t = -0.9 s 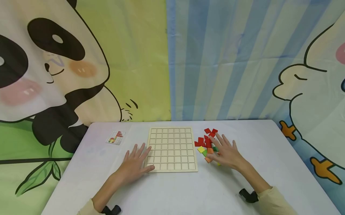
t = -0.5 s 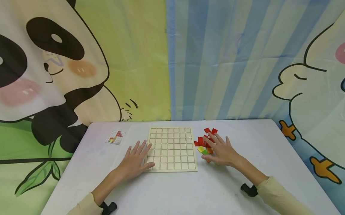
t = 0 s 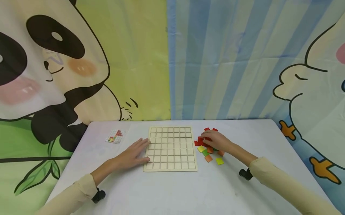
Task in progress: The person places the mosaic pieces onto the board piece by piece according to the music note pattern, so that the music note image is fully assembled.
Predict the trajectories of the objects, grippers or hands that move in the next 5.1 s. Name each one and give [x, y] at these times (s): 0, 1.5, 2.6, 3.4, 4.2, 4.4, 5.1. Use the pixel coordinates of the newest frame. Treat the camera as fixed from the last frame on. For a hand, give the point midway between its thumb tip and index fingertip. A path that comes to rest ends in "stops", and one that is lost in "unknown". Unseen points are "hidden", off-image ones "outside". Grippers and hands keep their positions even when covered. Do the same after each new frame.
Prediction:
red square tile: [201, 139] [201, 137] [201, 137] [181, 129] [172, 129] stops
left hand: [148, 152] [150, 152] [151, 142] unknown
right hand: [201, 142] [201, 142] [200, 141] [179, 131] [170, 130] stops

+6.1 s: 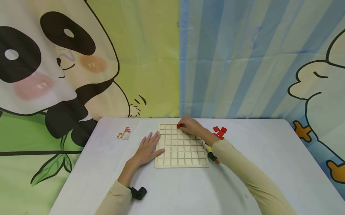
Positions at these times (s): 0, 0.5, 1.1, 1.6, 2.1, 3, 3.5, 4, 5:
red square tile: hidden hidden hidden hidden [222, 139] [222, 139] [220, 132] [186, 130] [180, 131]
right hand: [177, 128] [177, 128] [176, 128] [205, 135] [222, 145] [222, 145] [220, 133] [185, 133] [178, 134]

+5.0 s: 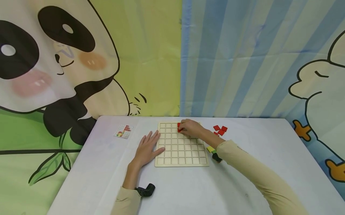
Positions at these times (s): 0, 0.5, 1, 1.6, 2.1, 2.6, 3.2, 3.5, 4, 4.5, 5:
red square tile: [224, 128] [224, 128] [224, 128] [224, 128] [224, 128] [215, 121] [187, 130] stops
right hand: [178, 133] [178, 134] [198, 154] [219, 137] [223, 133] [212, 125] [185, 132] [184, 132] [186, 132] [201, 146] [211, 154]

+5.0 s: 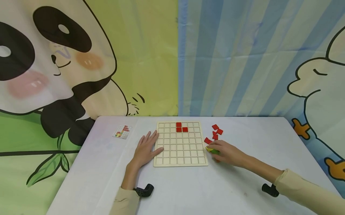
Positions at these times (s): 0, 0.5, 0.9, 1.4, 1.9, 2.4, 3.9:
red square tile: [215, 127] [215, 127] [215, 127] [214, 125] [202, 124] [178, 135] [179, 135]
right hand: [209, 154] [210, 162] [213, 137] [214, 128] [199, 128] [177, 137] [195, 133]

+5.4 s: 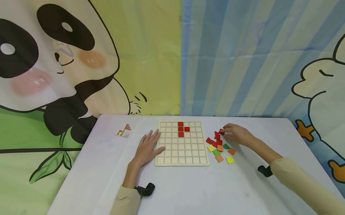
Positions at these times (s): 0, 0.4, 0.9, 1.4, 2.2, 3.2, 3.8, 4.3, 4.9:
red square tile: [222, 131] [221, 131] [221, 131] [221, 131] [188, 134] stops
red square tile: [219, 142] [219, 142] [219, 142] [219, 142] [219, 142] [219, 142] [219, 142] [220, 142] [218, 135]
right hand: [222, 137] [220, 136] [220, 136] [220, 134] [187, 137] [201, 135] [224, 146] [220, 146] [216, 141]

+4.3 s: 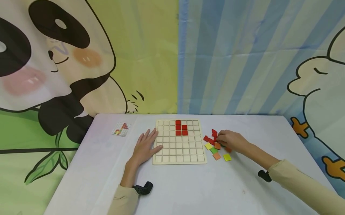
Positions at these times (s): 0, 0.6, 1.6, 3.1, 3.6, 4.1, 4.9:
red square tile: [217, 140] [215, 133] [191, 133] stops
red square tile: [214, 131] hidden hidden [213, 129] [213, 127] [207, 122] [185, 123]
right hand: [217, 144] [213, 139] [189, 136] [214, 133] [211, 132] [203, 125] [181, 124]

